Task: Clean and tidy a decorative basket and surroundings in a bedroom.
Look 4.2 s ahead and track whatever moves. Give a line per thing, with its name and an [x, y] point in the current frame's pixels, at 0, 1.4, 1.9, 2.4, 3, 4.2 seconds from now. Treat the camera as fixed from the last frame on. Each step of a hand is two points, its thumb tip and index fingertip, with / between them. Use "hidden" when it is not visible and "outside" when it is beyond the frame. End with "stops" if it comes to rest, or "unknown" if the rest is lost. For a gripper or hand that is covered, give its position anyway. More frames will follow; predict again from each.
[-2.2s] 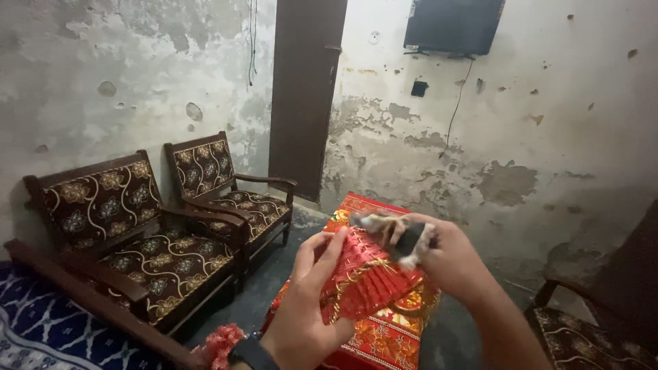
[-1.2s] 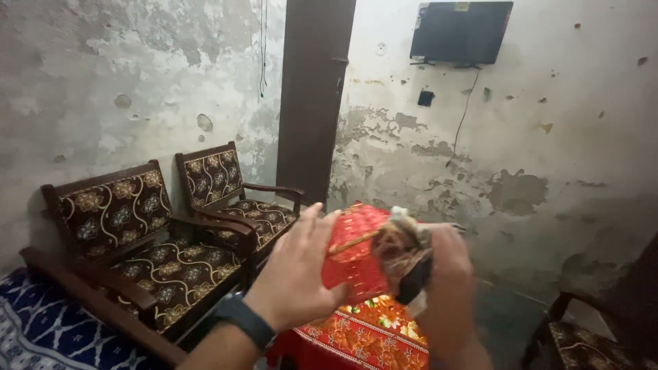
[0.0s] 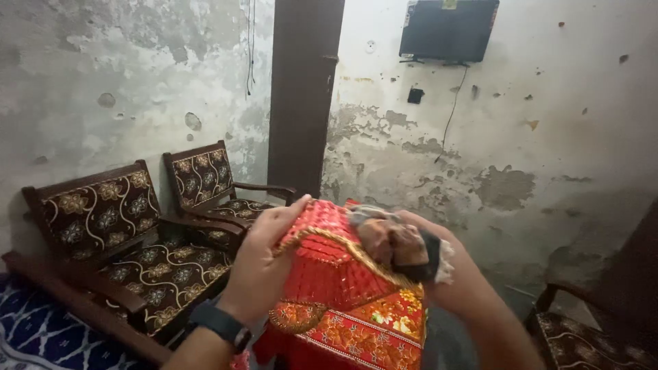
red woven basket with gold handles: [329, 261] [349, 264] [355, 263] [359, 251] [390, 252] [358, 206]
brown patterned cleaning cloth: [399, 245] [435, 267] [422, 244] [447, 255] [466, 245] [432, 207]
left hand: [306, 231]/[308, 197] [314, 281]/[329, 216] [320, 279]/[334, 215] [316, 259]/[330, 197] [352, 239]/[306, 162] [337, 181]/[338, 157]
right hand: [393, 265]/[384, 224] [430, 266]/[415, 260] [413, 255]/[402, 239] [445, 249]/[438, 231] [462, 235]/[472, 200] [435, 201]/[424, 202]

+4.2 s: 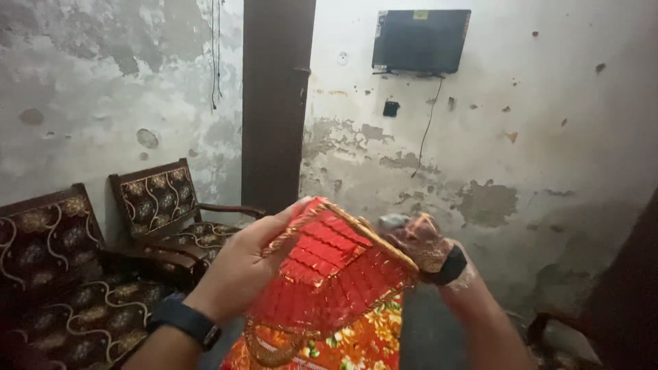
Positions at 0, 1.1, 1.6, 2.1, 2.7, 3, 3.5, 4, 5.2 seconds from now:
red woven basket with gold handles: [329, 271] [307, 201] [347, 180] [358, 197] [346, 199] [331, 194] [313, 188] [297, 189] [287, 281]
brown patterned cleaning cloth: [427, 247] [382, 212] [380, 213] [406, 168] [392, 188] [360, 187] [358, 210] [333, 223] hidden
left hand: [299, 237]/[302, 199] [269, 198]/[278, 212] [360, 165]/[366, 183] [336, 176]/[351, 176] [316, 180]/[335, 179] [307, 173]/[326, 173] [289, 170]/[307, 166] [264, 176]/[286, 167] [316, 256]/[321, 274]
right hand: [431, 240]/[418, 240] [373, 218]/[371, 207] [364, 219]/[388, 184] [397, 175]/[395, 147] [388, 184]/[383, 183] [356, 195]/[346, 189] [357, 210]/[346, 199] [334, 230]/[335, 197] unknown

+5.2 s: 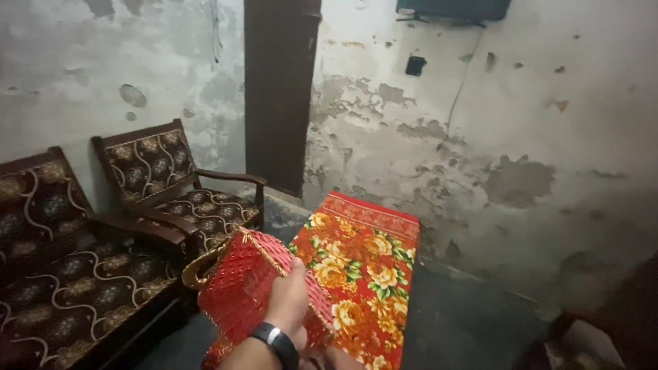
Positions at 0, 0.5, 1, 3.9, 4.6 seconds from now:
red woven basket with gold handles: [257, 290] [319, 301] [357, 345] hidden hidden
brown patterned cleaning cloth: hidden [367, 355] hidden outside outside
left hand: [296, 260]/[305, 278] [381, 269]/[369, 273] [412, 340]/[409, 345] outside unknown

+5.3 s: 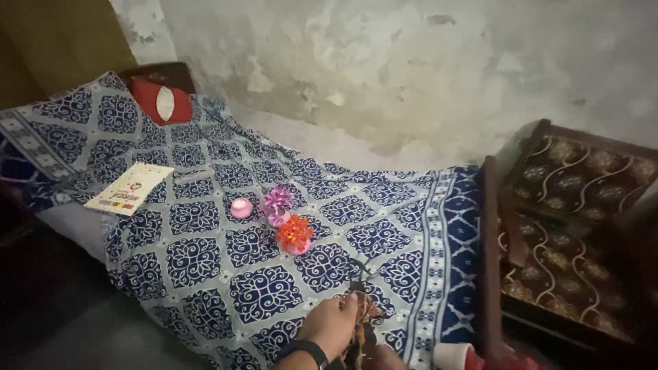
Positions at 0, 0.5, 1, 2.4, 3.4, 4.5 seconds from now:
brown patterned cleaning cloth: [362, 324] [341, 298] [327, 265] [515, 136] [430, 169] [479, 250]
white remote control: [362, 314] [362, 314] hidden [501, 191] [493, 202] [546, 183]
left hand: [352, 293]/[345, 315] [337, 273]/[332, 291] [331, 235]/[328, 248] [507, 152]/[512, 140] [424, 129]/[430, 124] [537, 198]/[518, 224]

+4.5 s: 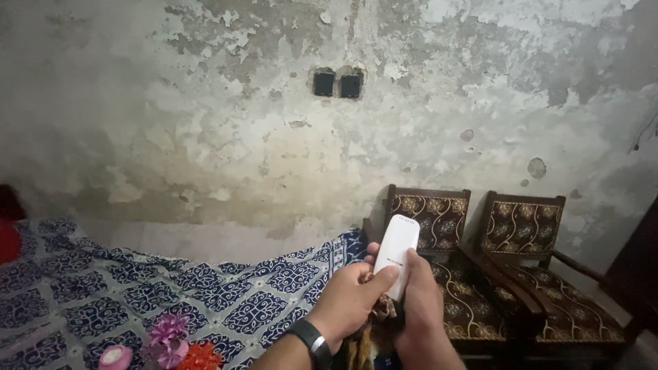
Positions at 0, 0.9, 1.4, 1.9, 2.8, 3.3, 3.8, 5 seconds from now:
brown patterned cleaning cloth: [370, 327] [370, 310] [358, 217] [406, 236] [476, 291] [503, 312] [529, 316] outside
white remote control: [395, 255] [413, 248] [361, 279] [401, 310] [467, 361] outside hidden hidden
left hand: [392, 270]/[389, 293] [370, 244]/[374, 266] [353, 216]/[352, 195] [417, 268]/[424, 245] [476, 273]/[466, 272] [493, 283]/[490, 286] [522, 301]/[519, 298] outside
right hand: [412, 252]/[376, 246] [428, 245]/[401, 236] [380, 259]/[355, 258] [442, 240]/[396, 237] [479, 327]/[460, 334] [507, 340]/[494, 332] [540, 342]/[541, 334] outside

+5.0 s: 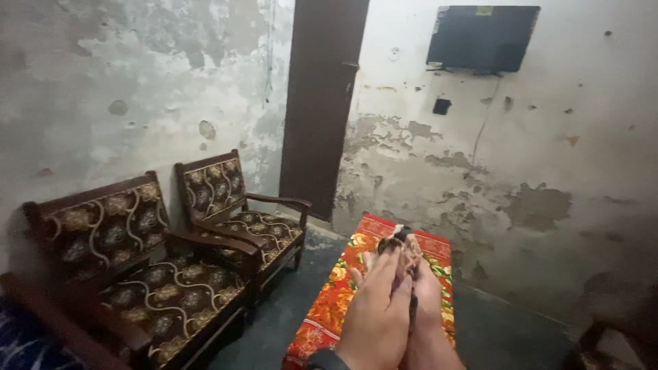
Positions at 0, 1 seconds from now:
brown patterned cleaning cloth: [401, 252] [562, 277]
left hand: [403, 276]/[395, 249] [576, 298]/[559, 279]
right hand: [414, 253]/[390, 248] [556, 257]/[525, 251]

